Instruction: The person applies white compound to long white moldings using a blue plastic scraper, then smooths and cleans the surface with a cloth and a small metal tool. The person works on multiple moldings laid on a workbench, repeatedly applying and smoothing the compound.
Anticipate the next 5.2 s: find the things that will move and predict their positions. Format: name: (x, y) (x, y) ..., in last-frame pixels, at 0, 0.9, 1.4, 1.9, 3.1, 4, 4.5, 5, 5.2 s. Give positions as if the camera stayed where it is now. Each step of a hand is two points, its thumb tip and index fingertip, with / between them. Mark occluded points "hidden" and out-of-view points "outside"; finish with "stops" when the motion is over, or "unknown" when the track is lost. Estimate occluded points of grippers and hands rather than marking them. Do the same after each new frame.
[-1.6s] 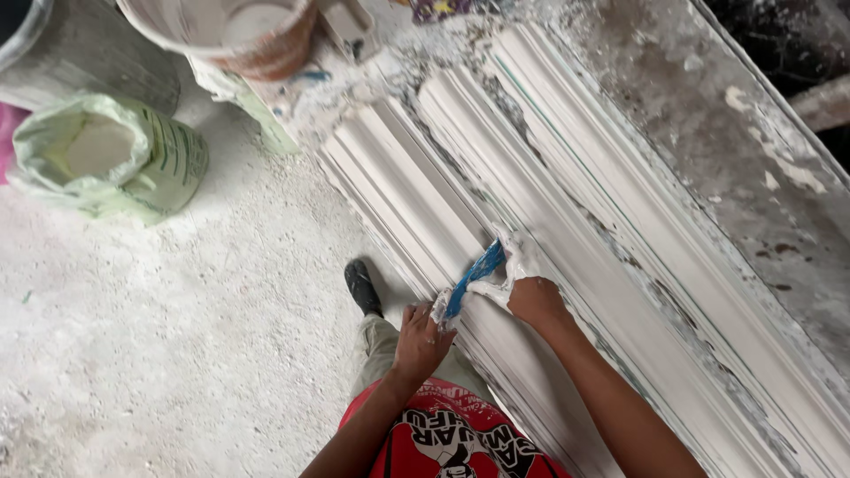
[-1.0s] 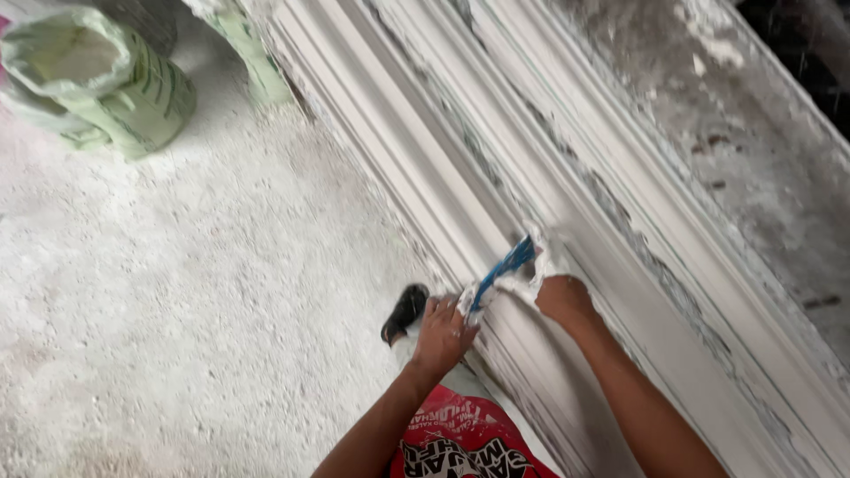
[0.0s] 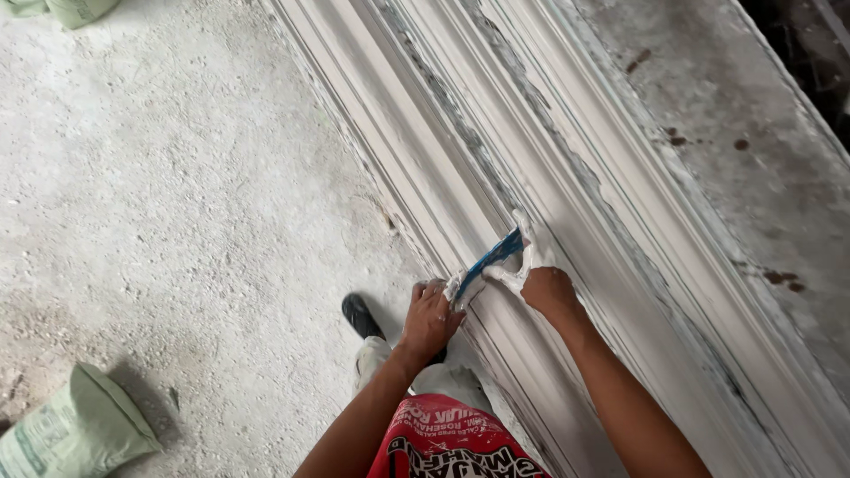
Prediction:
blue plastic profile scraper: (489, 262) (610, 419) outside outside outside outside outside (473, 324) (513, 300)
left hand: (461, 316)/(456, 286) outside/(581, 459) outside outside outside outside outside (456, 395)/(446, 378) (471, 340)/(470, 319)
right hand: (525, 282)/(532, 284) (641, 433)/(644, 426) outside outside outside outside (569, 401)/(571, 396) (542, 283)/(545, 257) (547, 300)/(561, 261)

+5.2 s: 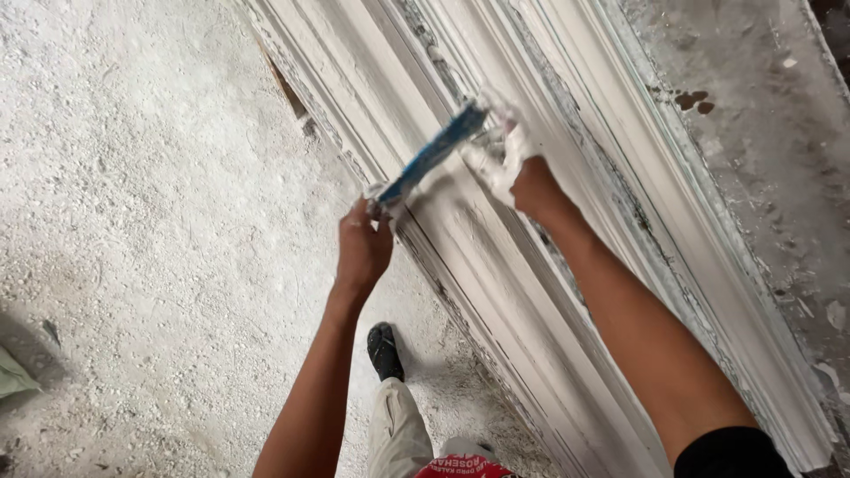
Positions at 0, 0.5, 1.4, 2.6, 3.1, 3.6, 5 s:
blue plastic profile scraper: (432, 155) (451, 206) (425, 156) (550, 355) (625, 471) outside outside
left hand: (387, 213)/(385, 190) (418, 250)/(415, 253) (394, 218)/(389, 205) (535, 421)/(533, 392) outside outside outside
right hand: (470, 145)/(484, 92) (495, 212)/(502, 177) (474, 173)/(479, 171) (589, 360)/(592, 359) (651, 467)/(653, 460) outside outside

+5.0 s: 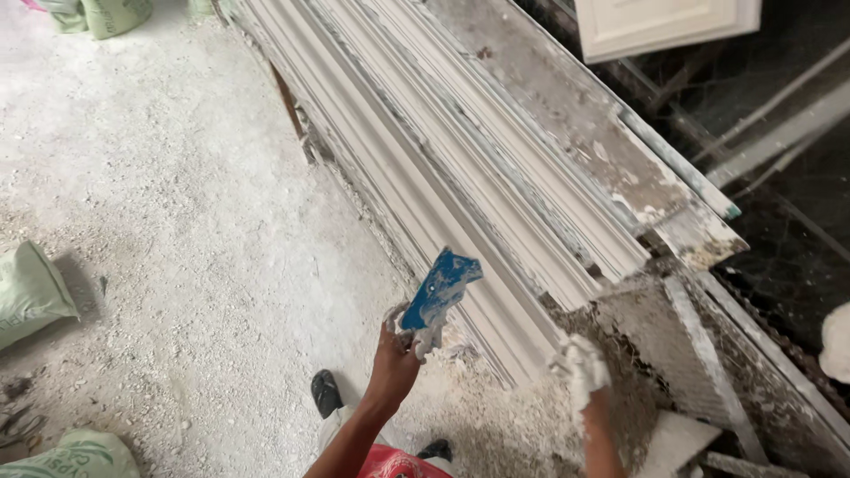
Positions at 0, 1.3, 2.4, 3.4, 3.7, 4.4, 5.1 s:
blue plastic profile scraper: (438, 291) (129, 89) outside outside outside outside (200, 90)
small plaster-coated metal tool: hidden hidden hidden hidden hidden outside (171, 92)
left hand: (424, 339)/(406, 306) (133, 112)/(137, 115) outside outside outside outside (191, 73)/(204, 84)
right hand: (575, 353)/(573, 340) (255, 100)/(257, 102) outside outside outside outside (164, 99)/(176, 109)

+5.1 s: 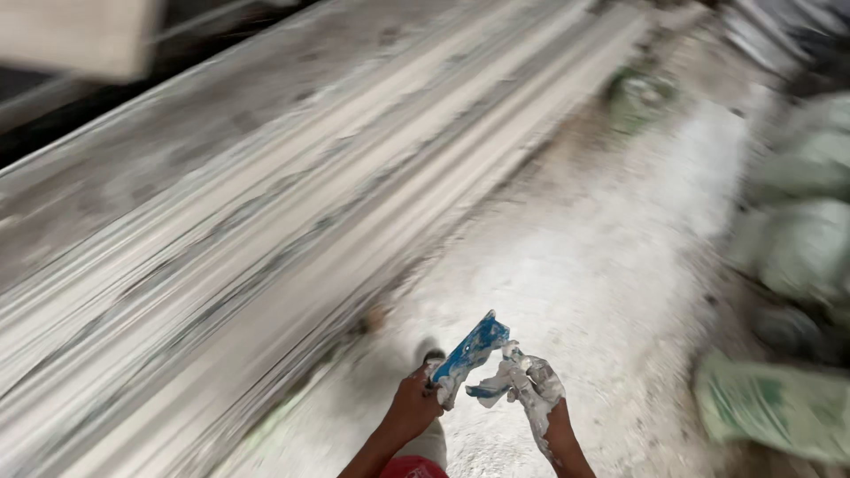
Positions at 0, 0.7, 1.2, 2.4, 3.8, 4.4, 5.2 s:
blue plastic profile scraper: (469, 355) (675, 197) (725, 143) (820, 0) outside outside (673, 63)
small plaster-coated metal tool: (489, 389) (682, 275) (777, 167) outside outside hidden hidden
left hand: (444, 384)/(446, 368) (653, 202)/(651, 205) (700, 150)/(704, 148) (815, 7)/(811, 9) outside outside (667, 68)/(665, 76)
right hand: (517, 373)/(515, 361) (734, 270)/(715, 270) (806, 156)/(797, 162) outside outside outside (682, 20)/(671, 26)

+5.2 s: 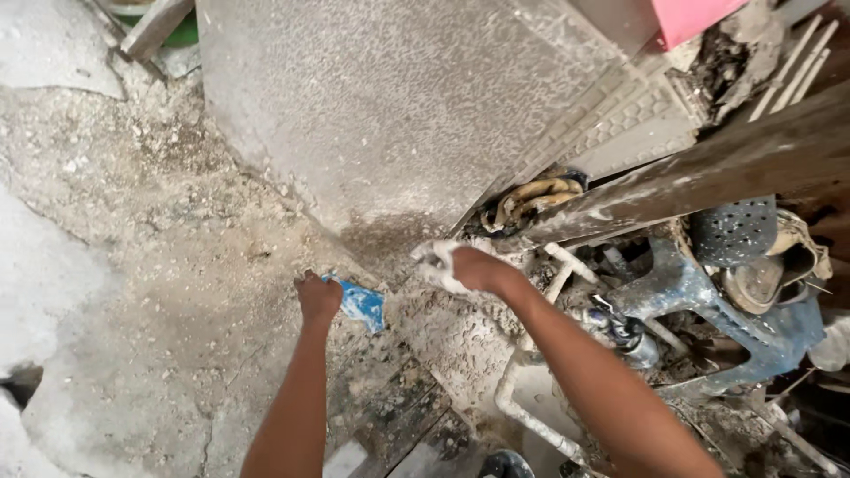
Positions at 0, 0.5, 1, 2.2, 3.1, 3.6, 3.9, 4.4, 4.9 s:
left hand: (331, 274)/(309, 268) (488, 297)/(499, 286) (490, 280)/(487, 278) (489, 274)/(495, 276) (484, 301)/(478, 292) (505, 270)/(498, 251) (493, 256)/(489, 260) (476, 267)/(485, 253) (499, 305)/(477, 284)
right hand: (421, 268)/(427, 258) (488, 267)/(472, 262) (488, 298)/(477, 291) (478, 288)/(477, 276) (480, 238)/(451, 248) (505, 252)/(477, 242) (489, 279)/(489, 266) (467, 289)/(461, 293) (466, 249)/(465, 264)

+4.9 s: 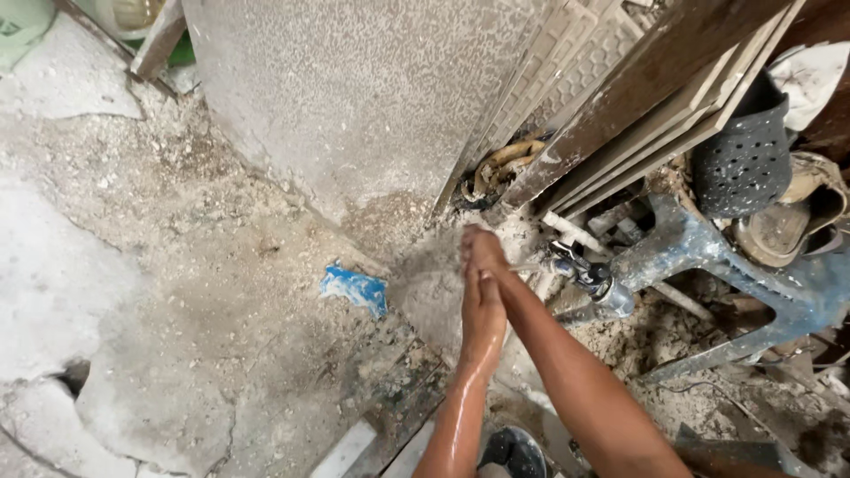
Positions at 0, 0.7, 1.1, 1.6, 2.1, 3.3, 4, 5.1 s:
blue plastic profile scraper: (355, 288) (355, 288) (355, 288) (355, 288) (355, 288) (352, 305) (473, 280) (507, 274)
left hand: (488, 274)/(470, 257) (482, 242)/(487, 235) (506, 242)/(509, 250) (493, 253)/(499, 254) (502, 252)/(491, 240) (352, 307)/(352, 288) (478, 280)/(459, 267) (455, 233)/(468, 238)
right hand: (462, 226)/(461, 241) (488, 245)/(473, 256) (482, 259)/(489, 248) (491, 228)/(473, 248) (462, 230)/(455, 239) (463, 283)/(460, 265) (463, 320)/(448, 327) (501, 282)/(493, 288)

